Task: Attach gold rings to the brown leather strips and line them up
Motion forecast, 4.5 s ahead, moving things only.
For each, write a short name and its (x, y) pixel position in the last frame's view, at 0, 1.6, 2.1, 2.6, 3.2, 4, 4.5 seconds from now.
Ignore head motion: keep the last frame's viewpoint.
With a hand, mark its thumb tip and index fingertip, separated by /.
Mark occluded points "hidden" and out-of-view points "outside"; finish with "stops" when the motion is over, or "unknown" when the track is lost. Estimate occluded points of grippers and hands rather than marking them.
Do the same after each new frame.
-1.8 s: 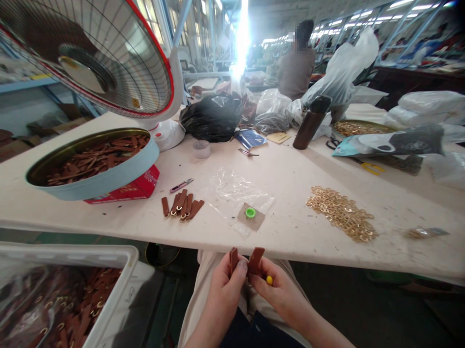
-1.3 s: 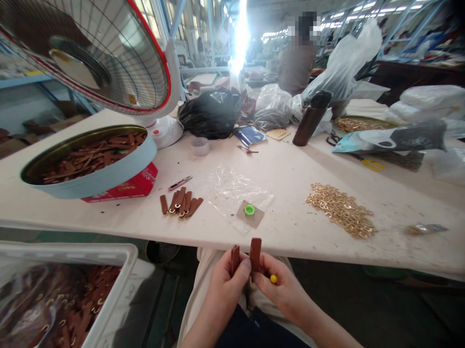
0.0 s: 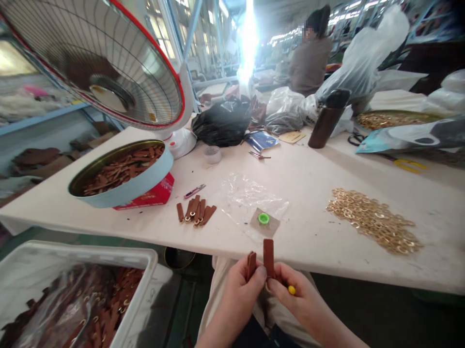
yellow-handled awl: (291, 289) (306, 287) (354, 221) (351, 266) (321, 292) (329, 297) (322, 291)
brown leather strip: (269, 258) hidden hidden (259, 264) (254, 267) (261, 269) (260, 271)
spare brown leather strip: (251, 265) hidden hidden (262, 253) (256, 255) (263, 257) (262, 260)
gold ring: hidden hidden hidden (320, 256) (290, 271) (296, 276) (294, 279)
right hand: (267, 280)/(270, 287) (296, 275)/(291, 270) (356, 217)/(352, 220) (326, 259)/(329, 262) (299, 276)/(300, 280) (303, 278)/(306, 288) (298, 276)/(302, 290)

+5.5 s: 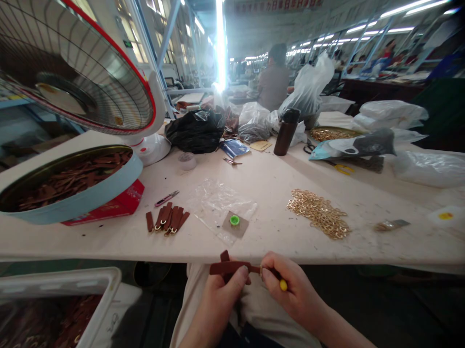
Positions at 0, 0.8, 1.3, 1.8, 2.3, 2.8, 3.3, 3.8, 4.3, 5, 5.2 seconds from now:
yellow-handled awl: (283, 284) (271, 274) (268, 277) (267, 278) (284, 284) (276, 274) (279, 274) (276, 267) (275, 261) (280, 272) (275, 274)
brown leather strip: hidden (229, 269) (233, 271) (232, 272) (230, 267) (246, 271) (252, 261) (263, 255) (259, 245) (267, 251) (268, 254)
spare brown leather strip: hidden (229, 260) (233, 261) (231, 263) (230, 258) (239, 285) (241, 280) (241, 275) (239, 277) (240, 281) (239, 277)
gold ring: (260, 271) (251, 264) (250, 264) (250, 265) (255, 279) hidden hidden hidden (256, 276) (253, 270) (252, 267)
right hand: (263, 273)/(267, 286) (252, 268)/(256, 280) (253, 268)/(256, 279) (252, 270)/(251, 281) (258, 284)/(256, 282) (254, 277)/(261, 280) (256, 268)/(262, 271) (255, 263)/(257, 270) (256, 254)/(254, 264) (259, 261)/(254, 271) (255, 266)/(253, 274)

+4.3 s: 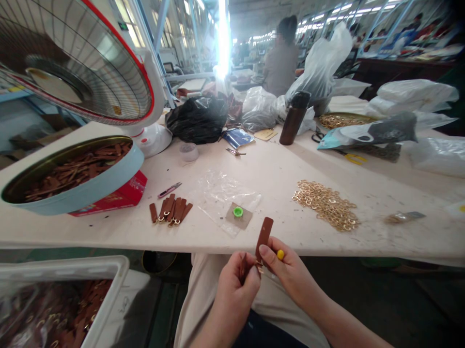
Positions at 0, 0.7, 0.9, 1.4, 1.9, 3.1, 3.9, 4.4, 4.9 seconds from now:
yellow-handled awl: (280, 254) (285, 265) (280, 266) (277, 258) (283, 239) (259, 204) (271, 209) (286, 210) (281, 238)
brown leather strip: (264, 238) (272, 244) (272, 247) (268, 243) (252, 237) (224, 222) (225, 222) (225, 225) (235, 227)
spare brown leather strip: (243, 269) (243, 272) (242, 268) (240, 265) (228, 254) (205, 239) (206, 244) (206, 247) (211, 252)
gold ring: (260, 269) (257, 262) (256, 260) (254, 260) hidden hidden (221, 238) (221, 242) (230, 246)
left hand: (261, 268)/(257, 271) (257, 262)/(257, 272) (254, 262)/(252, 273) (256, 263)/(253, 271) (243, 253)/(242, 257) (219, 233)/(217, 240) (221, 238)/(220, 244) (223, 242)/(222, 248) (230, 249)/(229, 253)
right hand: (260, 247)/(258, 256) (263, 254)/(258, 263) (259, 259)/(256, 266) (256, 255)/(254, 263) (271, 226)/(266, 241) (249, 197)/(248, 207) (264, 197)/(259, 210) (289, 195)/(280, 212) (282, 218)/(276, 243)

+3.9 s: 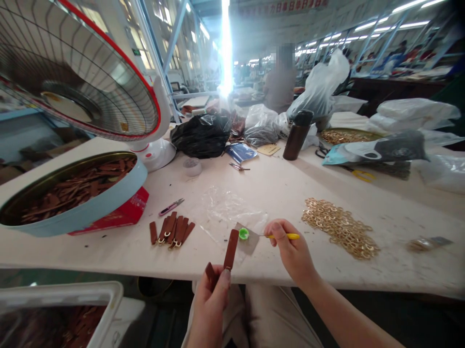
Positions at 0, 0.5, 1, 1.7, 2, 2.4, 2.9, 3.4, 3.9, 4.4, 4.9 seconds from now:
yellow-handled awl: (283, 237) (304, 245) (301, 281) (283, 285) (285, 286) (290, 292) (297, 308) (292, 298) (287, 302) stops
brown leather strip: (231, 248) (232, 253) (244, 258) (261, 272) (263, 272) (267, 275) (272, 289) (269, 280) (266, 279) stops
spare brown leather strip: (211, 276) (211, 281) (218, 290) (232, 294) (230, 300) (231, 304) (233, 298) (237, 303) stops
gold ring: (227, 268) (228, 275) (239, 282) (248, 293) (252, 297) (252, 297) (252, 299) (252, 300) stops
left hand: (228, 269)/(226, 275) (231, 277)/(229, 280) (239, 287)/(237, 290) (250, 293)/(247, 299) (256, 301)/(250, 305) (254, 301)/(252, 306) (255, 303)/(249, 311) (259, 304)/(253, 315) (256, 302)/(251, 308) (257, 303)/(252, 312) (257, 305)/(251, 313)
right hand: (276, 223)/(270, 236) (306, 226)/(297, 245) (302, 256)/(295, 286) (258, 274)/(268, 295) (261, 274)/(271, 298) (264, 278)/(272, 304) (267, 294)/(273, 318) (266, 282)/(271, 306) (260, 289)/(263, 307) (258, 292)/(262, 307) (258, 295)/(256, 304)

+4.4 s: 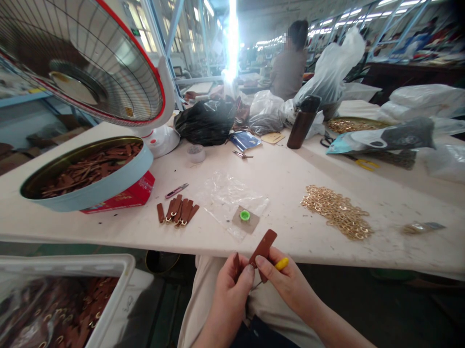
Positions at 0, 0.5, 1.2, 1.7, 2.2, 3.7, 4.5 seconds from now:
yellow-handled awl: (280, 265) (278, 266) (275, 267) (275, 267) (274, 268) (276, 271) (285, 273)
spare brown leather strip: (237, 266) (237, 267) (239, 268) (237, 268) (237, 269) (237, 270) (240, 280)
left hand: (255, 266)/(250, 274) (255, 269)/(249, 275) (254, 267)/(250, 276) (253, 268)/(249, 277) (253, 268)/(248, 277) (254, 269)/(250, 278) (259, 273)/(254, 282)

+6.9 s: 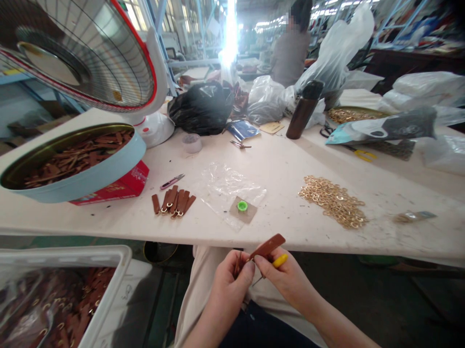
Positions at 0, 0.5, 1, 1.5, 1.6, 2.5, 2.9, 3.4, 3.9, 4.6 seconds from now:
yellow-handled awl: (278, 262) (278, 262) (279, 253) (280, 246) (284, 243) (282, 211) (276, 198) (264, 196) (264, 195) (302, 219)
brown leather strip: (268, 246) (266, 246) (264, 237) (260, 233) (256, 232) (242, 221) (232, 216) (229, 213) (228, 212) (240, 217)
spare brown leather strip: (238, 265) (238, 263) (234, 254) (231, 251) (228, 249) (216, 236) (210, 231) (206, 228) (207, 227) (215, 235)
gold ring: (251, 259) (251, 259) (253, 255) (249, 250) (246, 249) (233, 238) (225, 232) (222, 228) (222, 226) (233, 235)
left hand: (254, 261)/(252, 269) (255, 263)/(251, 270) (255, 255)/(251, 263) (250, 251)/(246, 258) (247, 249)/(244, 255) (232, 238)/(232, 242) (225, 230)/(225, 236) (221, 225)/(221, 232) (222, 224)/(221, 230) (233, 234)/(230, 239)
right hand: (255, 257)/(254, 262) (255, 255)/(255, 264) (256, 247)/(259, 257) (259, 238)/(260, 248) (265, 232)/(267, 245) (271, 199)/(268, 210) (266, 188)/(263, 198) (254, 188)/(253, 196) (253, 188)/(252, 195) (288, 205)/(281, 220)

